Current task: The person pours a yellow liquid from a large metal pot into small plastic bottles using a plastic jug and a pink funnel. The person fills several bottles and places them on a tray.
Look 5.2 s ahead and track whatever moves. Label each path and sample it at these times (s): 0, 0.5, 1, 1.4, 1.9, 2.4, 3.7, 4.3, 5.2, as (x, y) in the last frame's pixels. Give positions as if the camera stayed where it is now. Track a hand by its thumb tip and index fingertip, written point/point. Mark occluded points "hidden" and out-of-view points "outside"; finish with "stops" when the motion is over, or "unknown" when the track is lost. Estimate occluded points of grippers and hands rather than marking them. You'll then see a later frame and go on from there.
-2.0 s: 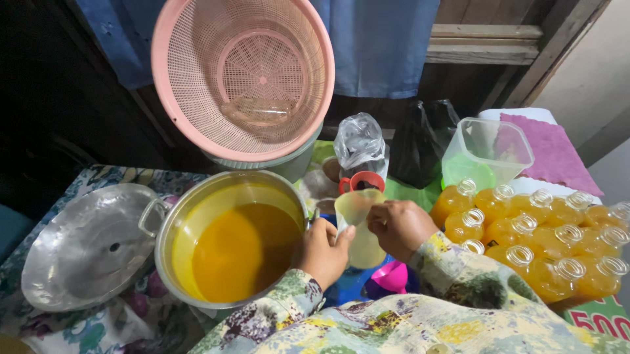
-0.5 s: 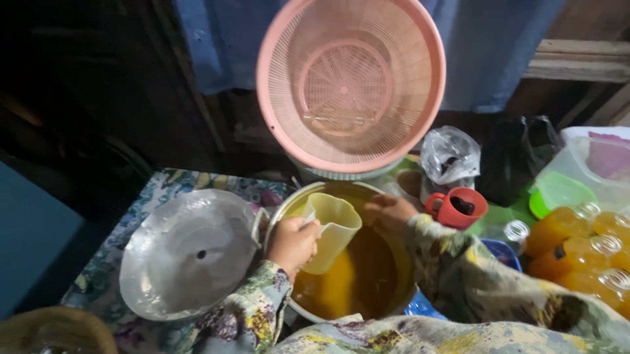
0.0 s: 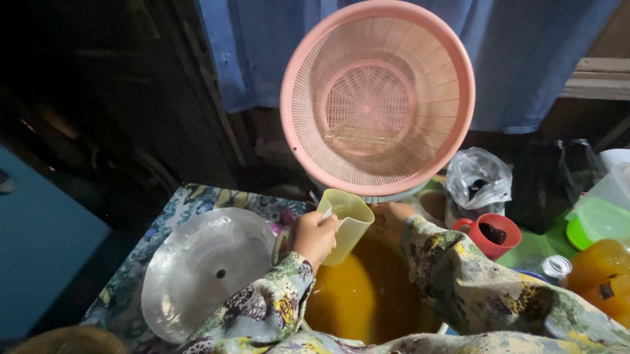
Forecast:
translucent plastic measuring jug: (344, 225) (336, 226) (340, 230) (342, 231) (365, 257) (358, 253) (340, 222) (337, 208) (311, 219)
large metal pot with handles: (362, 275) (362, 275) (362, 275) (362, 275) (362, 275) (364, 281) (370, 286) (354, 280) (340, 284)
left hand: (334, 216)/(335, 232) (328, 217)/(330, 232) (329, 222)/(331, 238) (337, 237)/(339, 241) (362, 277)/(361, 276) (340, 254)/(338, 259) (314, 217)/(318, 226) (308, 202)/(315, 206) (283, 212)/(290, 215)
right hand: (369, 221)/(368, 212) (371, 203)/(366, 200) (373, 204)/(369, 195) (376, 236)/(371, 249) (386, 268)/(390, 270) (452, 259)/(458, 261) (457, 269)/(453, 272) (443, 275)/(436, 276) (431, 269)/(424, 272)

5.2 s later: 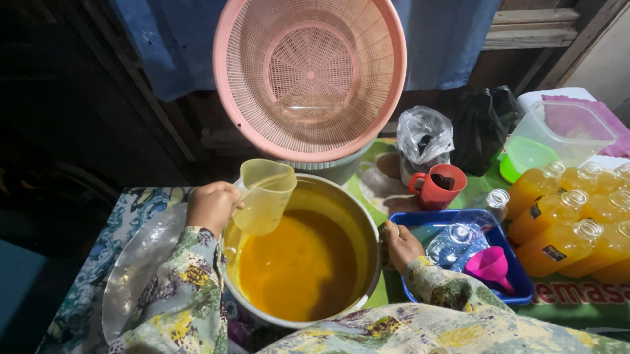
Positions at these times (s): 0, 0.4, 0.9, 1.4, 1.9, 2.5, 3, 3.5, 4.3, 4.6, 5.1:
translucent plastic measuring jug: (263, 196) (260, 202) (294, 213) (290, 233) (317, 246) (324, 255) (345, 218) (342, 193) (401, 188) (459, 198) (471, 202)
left hand: (233, 194)/(241, 196) (234, 197)/(242, 199) (283, 219)/(284, 220) (310, 256)/(309, 257) (336, 265)/(333, 264) (304, 249)/(306, 256) (318, 211)/(316, 227) (307, 188)/(304, 207) (362, 181)/(358, 198) (421, 184)/(421, 198) (442, 184)/(442, 202)
right hand: (388, 223)/(383, 228) (382, 224)/(377, 231) (389, 217)/(397, 217) (395, 211)/(399, 205) (405, 211)/(404, 210) (417, 206)/(407, 209) (405, 208)/(419, 181) (426, 198)/(444, 157) (486, 197)/(509, 158) (535, 201)/(556, 164) (556, 204)/(579, 163)

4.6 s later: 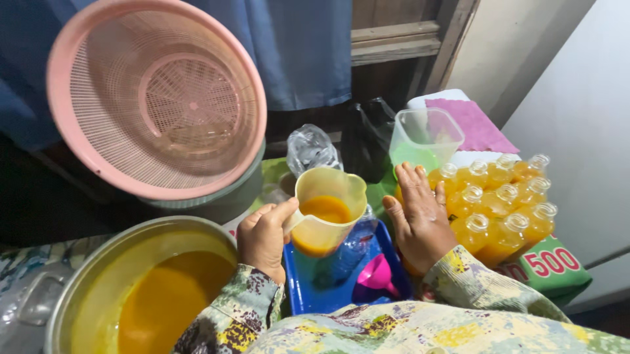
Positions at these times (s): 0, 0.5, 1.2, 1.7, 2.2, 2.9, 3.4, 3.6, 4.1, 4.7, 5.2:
translucent plastic measuring jug: (326, 210) (342, 211) (335, 216) (337, 219) (341, 219) (344, 218) stops
left hand: (290, 202)/(291, 216) (314, 198)/(316, 215) (321, 195)/(317, 211) (326, 195)/(319, 210) (332, 195)/(322, 208) (338, 195)/(327, 206) (338, 194)/(327, 207) (339, 193)/(328, 205) (340, 193)/(328, 202) stops
right hand: (389, 203)/(401, 167) (407, 202)/(418, 164) (413, 201)/(424, 165) (416, 200)/(426, 166) stops

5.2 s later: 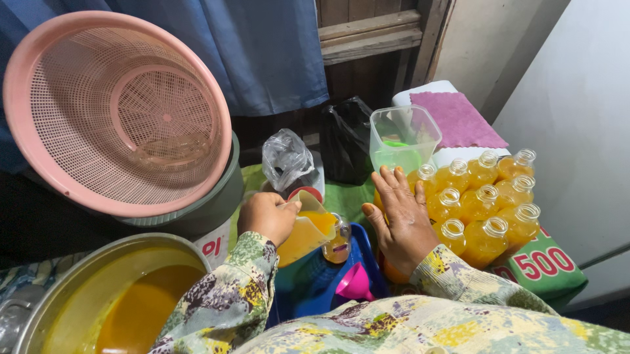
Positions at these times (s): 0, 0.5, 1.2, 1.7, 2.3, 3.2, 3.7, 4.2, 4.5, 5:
left hand: (298, 204)/(288, 212) (299, 204)/(288, 211) (299, 204)/(289, 210) (300, 204)/(289, 210) (301, 204)/(291, 209) (304, 200)/(291, 203) stops

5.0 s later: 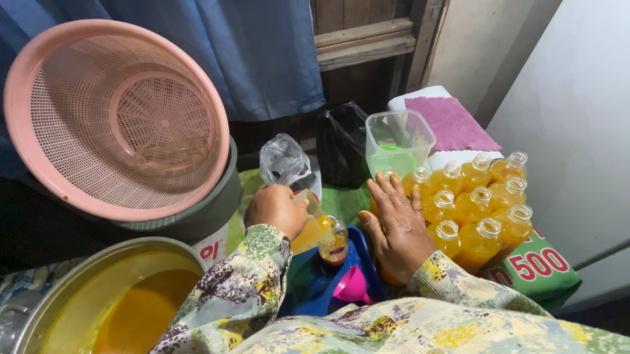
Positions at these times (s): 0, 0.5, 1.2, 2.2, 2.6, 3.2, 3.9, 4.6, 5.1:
translucent plastic measuring jug: (310, 224) (310, 224) (312, 222) (313, 220) (313, 221) (313, 224) (314, 227) (309, 227) (297, 214)

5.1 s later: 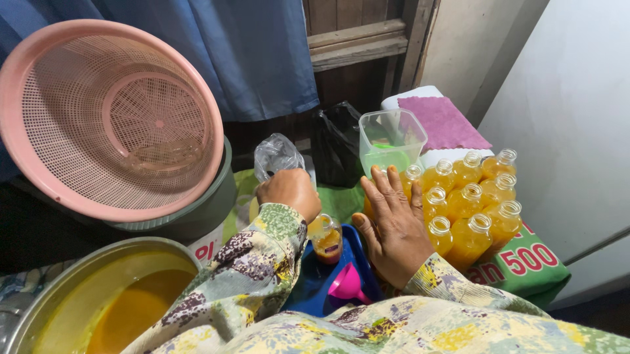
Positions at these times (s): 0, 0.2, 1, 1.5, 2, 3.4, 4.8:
translucent plastic measuring jug: (295, 211) (295, 211) (267, 199) (272, 194) (300, 215) (100, 311) (139, 303)
left hand: (312, 195)/(301, 193) (313, 195)/(302, 192) (318, 196)/(313, 191) (324, 194)/(320, 190) (287, 199)/(277, 211) (89, 337)/(89, 333) (159, 334)/(165, 329)

